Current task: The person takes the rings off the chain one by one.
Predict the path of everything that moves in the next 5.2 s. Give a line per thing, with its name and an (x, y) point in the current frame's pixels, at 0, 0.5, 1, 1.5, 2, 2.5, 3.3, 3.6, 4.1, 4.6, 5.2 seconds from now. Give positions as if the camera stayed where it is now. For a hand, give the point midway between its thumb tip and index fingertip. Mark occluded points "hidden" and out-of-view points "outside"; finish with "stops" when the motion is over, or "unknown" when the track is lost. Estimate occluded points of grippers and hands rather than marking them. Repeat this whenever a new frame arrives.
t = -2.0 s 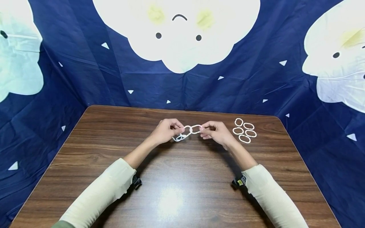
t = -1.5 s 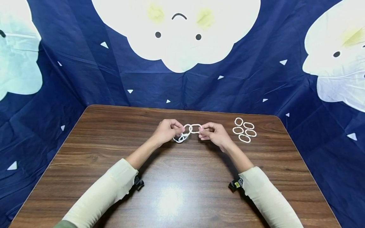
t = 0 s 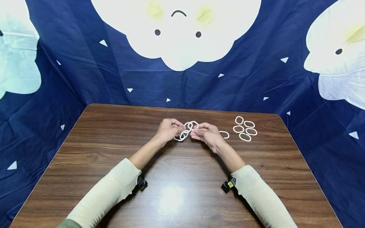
white plastic ring: (193, 125) (194, 126) (202, 122) (207, 123) (215, 119) (221, 120) (221, 124) stops
right hand: (190, 130) (190, 129) (197, 126) (204, 127) (213, 124) (219, 124) (221, 126) (221, 126) (214, 125) (200, 126) (193, 126)

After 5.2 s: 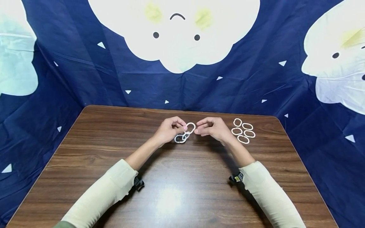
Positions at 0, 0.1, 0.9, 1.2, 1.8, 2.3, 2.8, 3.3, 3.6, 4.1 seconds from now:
left hand: (181, 128) (182, 128) (182, 128) (180, 129) (179, 133) stops

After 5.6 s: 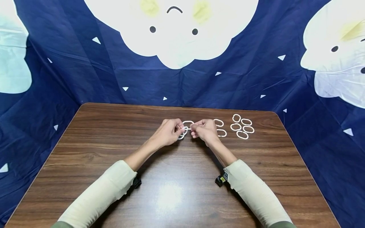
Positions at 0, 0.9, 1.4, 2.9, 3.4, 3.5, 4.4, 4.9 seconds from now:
white plastic ring: (188, 125) (189, 123) (190, 124) (192, 120) stops
white plastic ring: (184, 130) (183, 125) (180, 124) (184, 124) (184, 124) (183, 124) (186, 124) (186, 127)
white plastic ring: (181, 136) (183, 133) (182, 132) (182, 133) (182, 132) (182, 132) (186, 131) (188, 133)
left hand: (179, 131) (176, 122) (173, 120) (175, 125) (175, 126) (175, 126) (178, 128) (178, 129)

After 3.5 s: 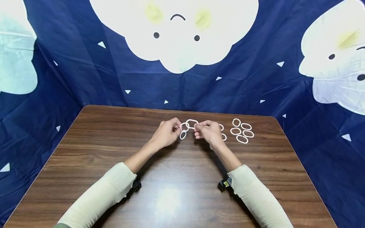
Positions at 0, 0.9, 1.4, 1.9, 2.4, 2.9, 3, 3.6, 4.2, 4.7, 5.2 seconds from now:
white plastic ring: (193, 124) (191, 122) (193, 122) (197, 125) (203, 130) (204, 133) (204, 134) stops
right hand: (190, 126) (189, 125) (190, 124) (195, 127) (201, 132) (204, 135) (204, 136) (205, 136) (202, 135) (195, 132) (189, 128)

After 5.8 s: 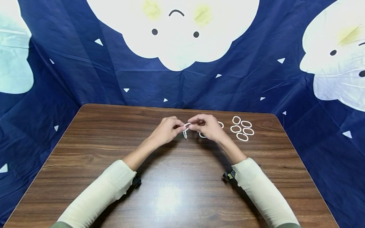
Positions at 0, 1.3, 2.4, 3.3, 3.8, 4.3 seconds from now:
right hand: (184, 125) (188, 128) (190, 124) (192, 126) stops

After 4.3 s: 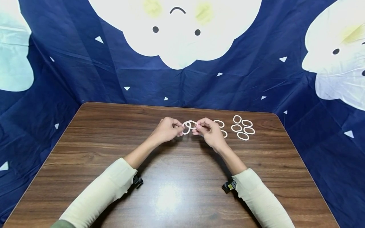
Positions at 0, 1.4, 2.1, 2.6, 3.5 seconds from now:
white plastic ring: (192, 125) (197, 122) (200, 123) stops
white plastic ring: (186, 128) (181, 130) (180, 132) stops
left hand: (179, 129) (173, 131) (173, 134) (172, 134) (165, 131)
right hand: (191, 127) (197, 122) (199, 124) (200, 125) (210, 128)

